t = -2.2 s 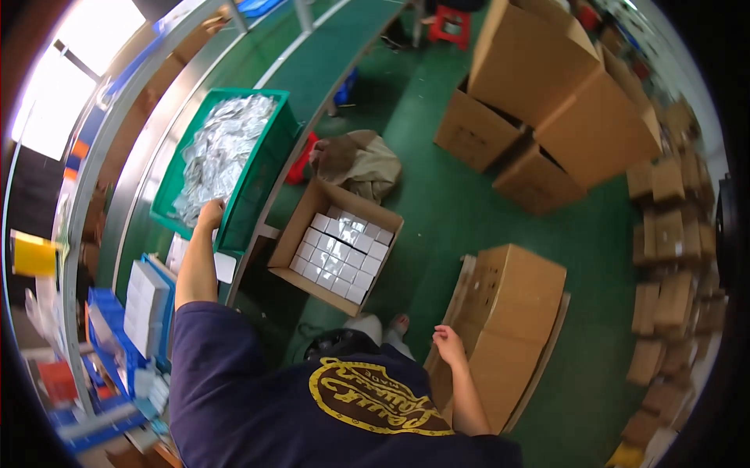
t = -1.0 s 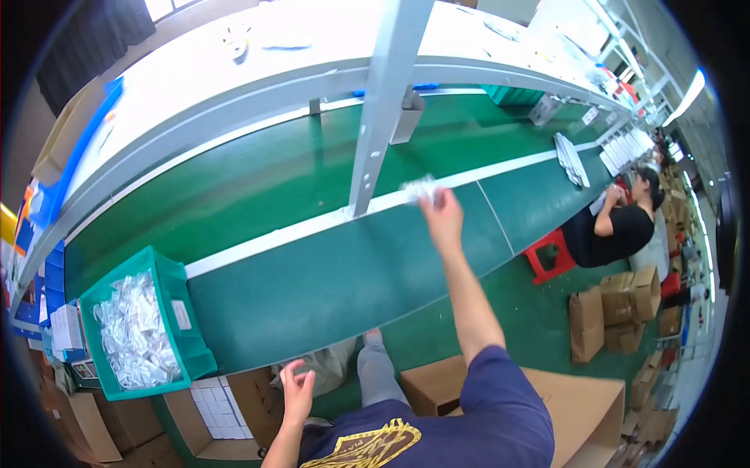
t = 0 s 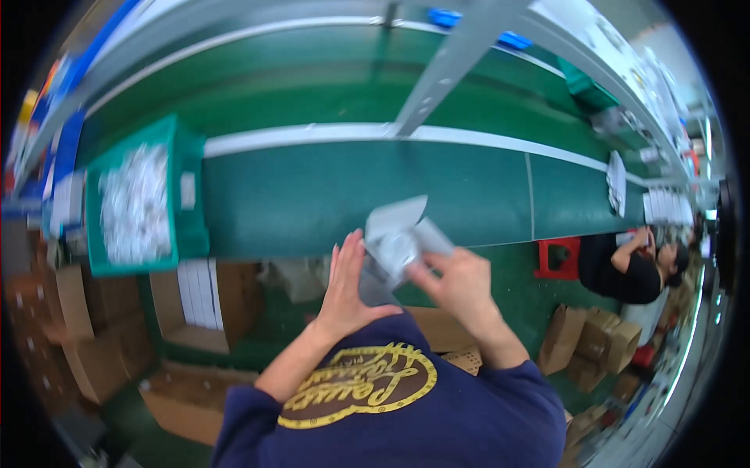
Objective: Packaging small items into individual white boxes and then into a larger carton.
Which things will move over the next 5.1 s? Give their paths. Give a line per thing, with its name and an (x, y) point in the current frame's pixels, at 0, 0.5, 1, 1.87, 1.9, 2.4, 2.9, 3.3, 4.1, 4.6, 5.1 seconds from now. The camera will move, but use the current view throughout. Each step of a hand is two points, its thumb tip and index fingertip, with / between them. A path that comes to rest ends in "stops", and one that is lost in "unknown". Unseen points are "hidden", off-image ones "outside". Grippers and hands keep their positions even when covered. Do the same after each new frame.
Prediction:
small clear plastic parts bag: (396, 249) (219, 446) hidden hidden hidden hidden hidden hidden hidden hidden hidden
white product box: (394, 260) outside (226, 467) (161, 454) (159, 452) (102, 390) (66, 268) (69, 190) (62, 195) (62, 195) (48, 208)
left hand: (381, 296)/(345, 244) (256, 465)/(209, 447) (228, 451)/(206, 442) (166, 444)/(147, 433) (163, 443)/(146, 431) (103, 386)/(94, 374) (66, 279)/(65, 259) (62, 196)/(66, 189) (45, 242)/(52, 237) (46, 206)/(51, 198) (44, 209)/(49, 196)
right hand: (414, 266)/(426, 259) outside/(218, 447) (201, 444)/(197, 437) (151, 437)/(152, 436) (151, 437)/(152, 435) (107, 391)/(96, 368) (62, 260)/(68, 238) (66, 177)/(77, 165) (76, 210)/(83, 204) (65, 199)/(74, 188) (47, 213)/(48, 197)

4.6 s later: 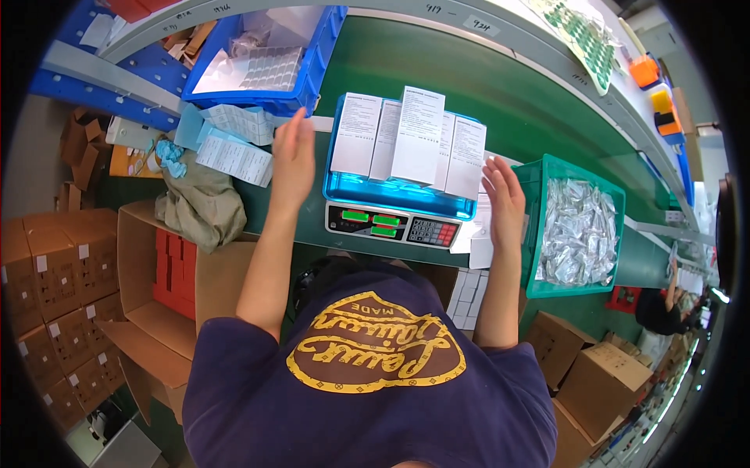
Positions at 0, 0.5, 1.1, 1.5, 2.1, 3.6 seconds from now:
white product box: (418, 135) (329, 134) (313, 122) (315, 121) (297, 175) (484, 291)
row of four white product boxes: (407, 145) (407, 145) (401, 142) (421, 156) (405, 206) (497, 333)
left hand: (309, 124)/(305, 112) (329, 133)/(311, 103) (312, 122)/(306, 108) (312, 154)/(298, 123) (277, 154)/(294, 152) (488, 288)/(488, 275)
right hand: (496, 170)/(494, 157) (382, 156)/(402, 120) (452, 158)/(466, 161) (468, 195)/(484, 188) (507, 226)/(484, 219) (505, 368)/(503, 359)

